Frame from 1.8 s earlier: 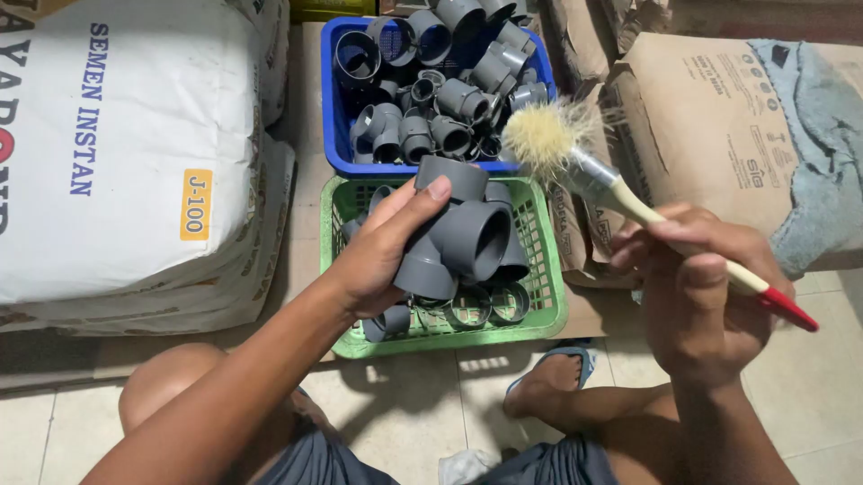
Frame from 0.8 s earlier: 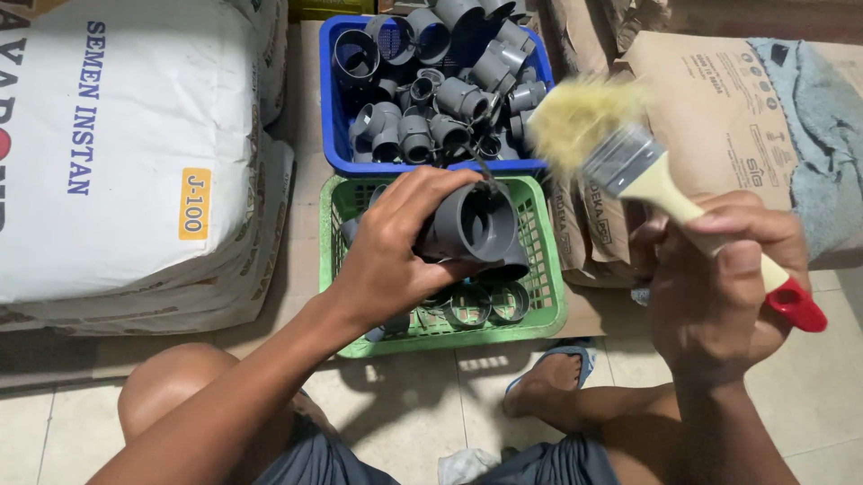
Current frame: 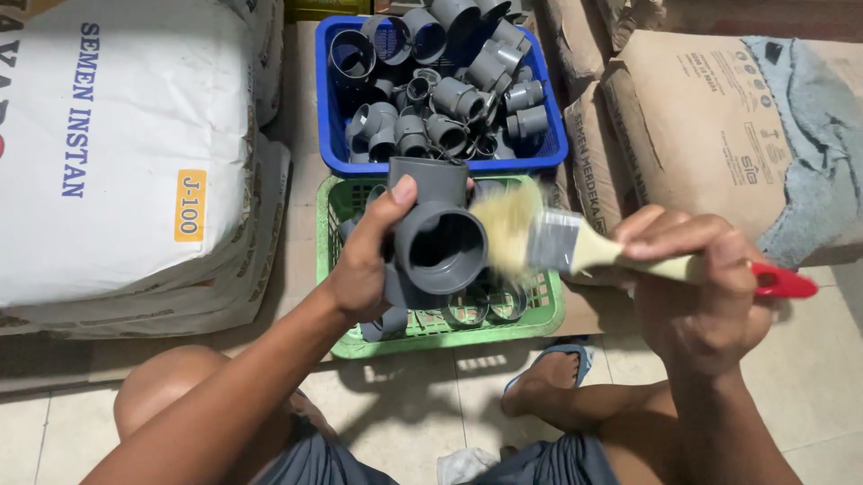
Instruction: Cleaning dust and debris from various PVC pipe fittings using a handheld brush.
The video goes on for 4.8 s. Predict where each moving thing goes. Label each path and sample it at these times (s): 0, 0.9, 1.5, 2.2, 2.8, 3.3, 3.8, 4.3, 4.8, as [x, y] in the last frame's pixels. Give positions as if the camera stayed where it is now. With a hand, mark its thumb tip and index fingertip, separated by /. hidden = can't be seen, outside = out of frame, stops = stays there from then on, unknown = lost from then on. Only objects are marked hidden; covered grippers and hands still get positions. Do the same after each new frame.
gray PVC tee fitting: [431, 236] [403, 220] [411, 228] [427, 252] [413, 229] [416, 204] [432, 209] [431, 209] [425, 204]
paintbrush with red-tipped cream handle: [627, 253] [597, 251] [600, 274] [645, 233] [595, 284] [593, 310] [621, 280] [592, 272] [557, 281]
left hand: [403, 186]/[463, 186] [367, 163]/[442, 180] [379, 166]/[459, 181] [401, 197]/[477, 230] [381, 165]/[460, 191] [374, 156]/[428, 154] [443, 192]/[440, 169] [447, 195]/[435, 172] [435, 185]/[427, 170]
right hand: [711, 245]/[654, 259] [629, 286]/[616, 276] [622, 279]/[621, 275] [721, 271]/[684, 252] [667, 276]/[598, 296] [659, 281]/[590, 316] [668, 264]/[649, 285] [660, 255]/[593, 277] [586, 284]/[546, 291]

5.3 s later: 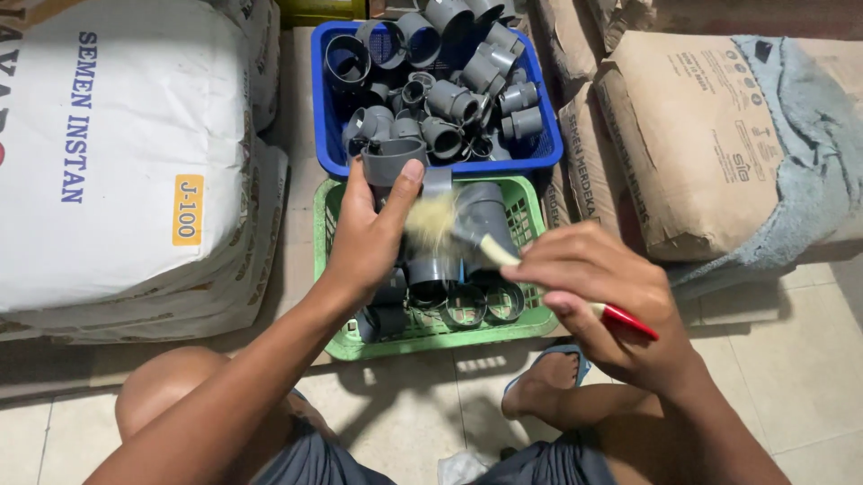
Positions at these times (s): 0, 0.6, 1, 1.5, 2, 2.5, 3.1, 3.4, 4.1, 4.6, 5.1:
gray PVC tee fitting: [409, 195] [410, 199] [413, 215] [421, 228] [415, 214] [419, 205] [424, 216] [405, 202] [397, 207] [439, 220] [453, 228]
paintbrush with red-tipped cream handle: [519, 265] [565, 224] [520, 268] [537, 265] [564, 234] [527, 269] [577, 203] [566, 199] [570, 234] [592, 209] [633, 217]
left hand: [413, 173]/[409, 163] [390, 158]/[416, 150] [389, 163]/[429, 165] [409, 178]/[438, 197] [397, 167]/[429, 173] [397, 170]/[373, 169] [379, 156]/[435, 164] [356, 144]/[430, 168] [349, 144]/[436, 152] [420, 180]/[443, 151] [491, 264]/[464, 186]
right hand: [545, 298]/[512, 278] [598, 284]/[562, 251] [538, 301]/[510, 284] [544, 277]/[528, 237] [610, 242]/[601, 226] [577, 296]/[551, 271] [628, 229]/[606, 199] [634, 229]/[597, 200] [659, 243]/[613, 236] [671, 254]/[639, 219] [724, 238]/[680, 221]

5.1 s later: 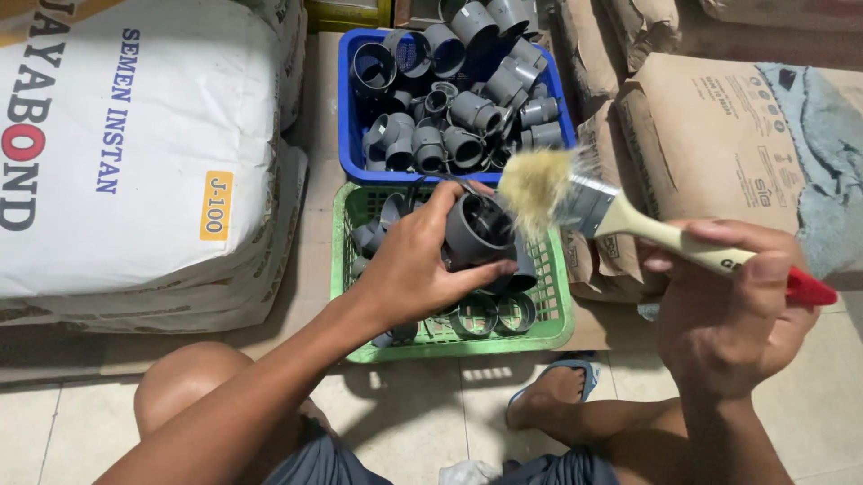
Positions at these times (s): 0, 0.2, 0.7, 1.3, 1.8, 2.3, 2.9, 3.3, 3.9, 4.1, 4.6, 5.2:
gray PVC tee fitting: [472, 234] [460, 234] [459, 240] [488, 244] [427, 226] [420, 227] [434, 213] [450, 223] [444, 226] [460, 230] [460, 226] [444, 220]
paintbrush with red-tipped cream handle: [654, 232] [611, 256] [585, 267] [653, 204] [597, 253] [598, 238] [612, 264] [549, 277] [531, 283] [542, 289] [584, 294] [650, 219]
left hand: [508, 272]/[485, 193] [489, 270]/[477, 194] [473, 264]/[497, 196] [503, 265]/[491, 219] [397, 157]/[473, 179] [393, 161]/[437, 177] [410, 159]/[446, 154] [451, 193]/[455, 186] [440, 193]/[448, 190] [457, 197]/[465, 183] [460, 197]/[469, 189] [435, 174]/[455, 170]
right hand: [747, 257]/[702, 238] [691, 271]/[653, 262] [630, 276]/[604, 269] [748, 233]/[696, 210] [700, 276]/[641, 265] [712, 277]/[642, 245] [737, 305]/[654, 273] [597, 306]/[558, 284] [570, 314]/[526, 291] [574, 316]/[527, 292] [658, 314]/[585, 299] [762, 255]/[685, 239]

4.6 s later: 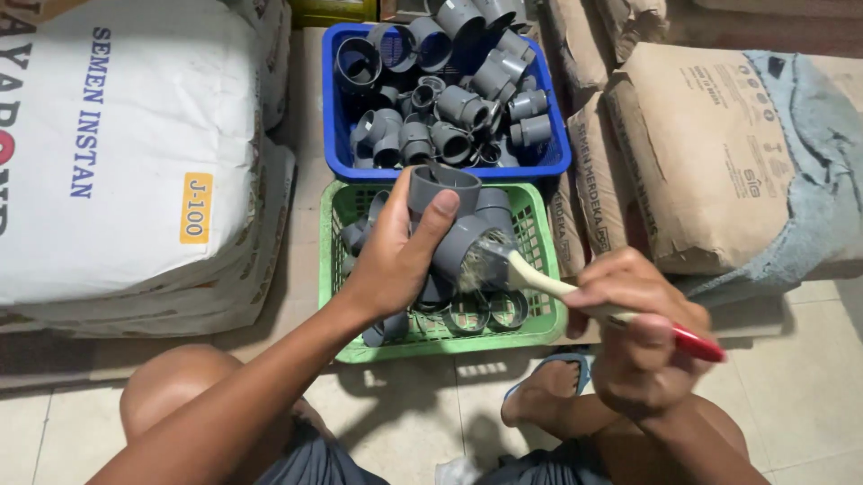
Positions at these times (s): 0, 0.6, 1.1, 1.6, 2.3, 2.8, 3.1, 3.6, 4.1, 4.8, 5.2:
gray PVC tee fitting: [448, 226] [433, 220] [430, 226] [436, 245] [465, 281] [465, 274] [479, 283] [484, 284] [476, 280] [427, 228] [430, 225]
paintbrush with red-tipped cream handle: [573, 295] [639, 218] [597, 218] [602, 257] [595, 276] [604, 269] [619, 284] [595, 279] [710, 226] [574, 250] [588, 291]
left hand: [446, 197]/[457, 188] [422, 174]/[443, 169] [408, 164]/[456, 194] [428, 177]/[465, 233] [494, 284]/[496, 240] [496, 307]/[485, 225] [506, 319]/[508, 236] [518, 324]/[510, 238] [507, 318]/[497, 233] [385, 166]/[455, 216] [416, 185]/[444, 180]
right hand: [647, 314]/[574, 299] [751, 253]/[675, 237] [703, 224]/[639, 227] [731, 255]/[640, 284] [643, 270]/[621, 289] [683, 223]/[662, 283] [698, 248]/[678, 310] [620, 253]/[589, 286] [834, 210]/[772, 244] [667, 277]/[585, 254] [721, 329]/[606, 311]

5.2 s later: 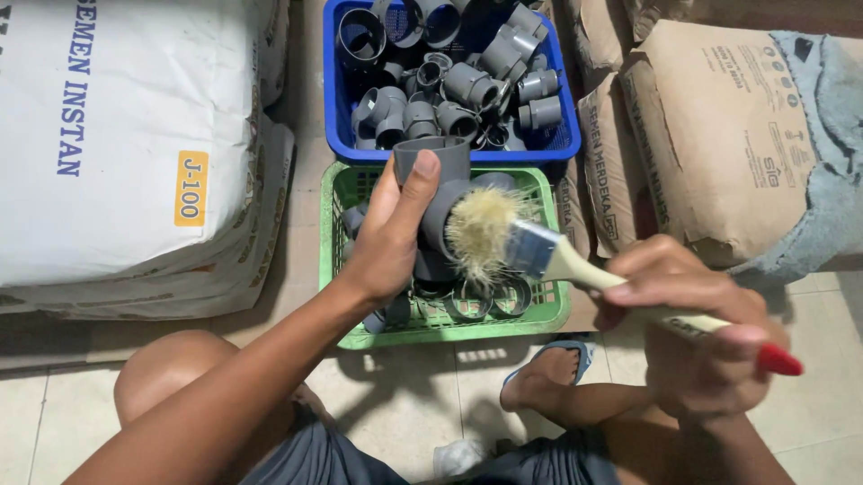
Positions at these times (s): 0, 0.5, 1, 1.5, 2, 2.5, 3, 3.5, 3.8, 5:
gray PVC tee fitting: [438, 209] [452, 211] [448, 201] [418, 164] [429, 160] [455, 198] [444, 210] [442, 186] [438, 181] [425, 187]
paintbrush with red-tipped cream handle: [607, 283] [537, 299] [701, 249] [541, 297] [583, 246] [619, 238] [613, 208] [598, 275] [571, 288] [572, 241]
left hand: [425, 165]/[453, 161] [460, 198]/[447, 150] [431, 163]/[454, 148] [381, 135]/[437, 143] [408, 151]/[437, 145] [437, 172]/[477, 182] [411, 159]/[490, 184] [398, 136]/[457, 136] [397, 126]/[470, 126] [384, 129]/[444, 134]
right hand: [755, 328]/[624, 304] [515, 352]/[506, 292] [862, 285]/[752, 264] [586, 339]/[546, 316] [632, 260]/[590, 251] [674, 255]/[622, 242] [651, 262]/[617, 217] [639, 291]/[582, 276] [621, 314]/[570, 289] [588, 287]/[573, 244]

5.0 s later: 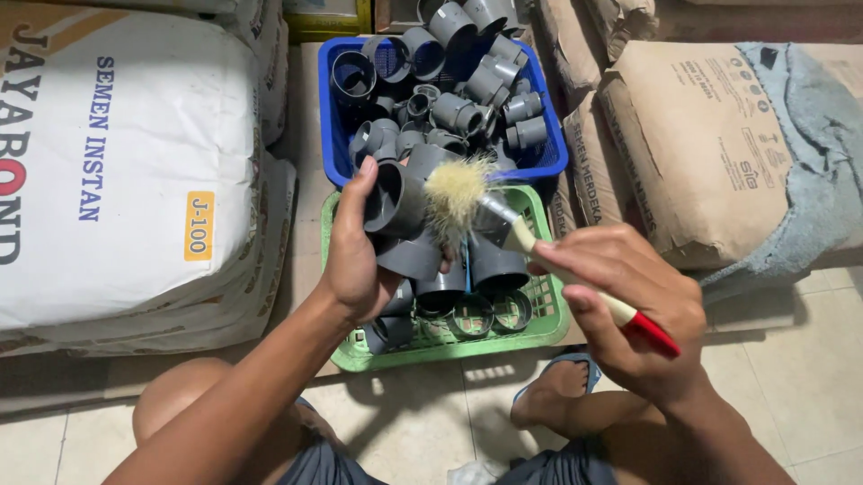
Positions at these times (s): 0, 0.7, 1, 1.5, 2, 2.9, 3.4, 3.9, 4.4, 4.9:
gray PVC tee fitting: [410, 212] [416, 211] [429, 212] [422, 213] [418, 219] [426, 205] [417, 210] [414, 212] [436, 230] [423, 226]
paintbrush with red-tipped cream handle: [542, 252] [557, 259] [557, 288] [549, 281] [563, 274] [582, 275] [574, 262] [551, 297] [583, 289] [559, 297]
left hand: [369, 163]/[425, 163] [384, 166]/[448, 145] [387, 171]/[453, 149] [384, 167]/[449, 154] [378, 179]/[432, 154] [381, 174]/[421, 151] [368, 168]/[432, 142] [369, 172]/[423, 153] [402, 190]/[451, 163] [384, 181]/[437, 162]
right hand: [560, 292]/[543, 254] [585, 287]/[565, 266] [590, 302]/[569, 296] [572, 294]/[551, 286] [594, 284]/[569, 287] [618, 290]/[596, 283] [611, 277]/[582, 268] [579, 316]/[554, 317] [619, 299]/[590, 301] [595, 308]/[565, 313]

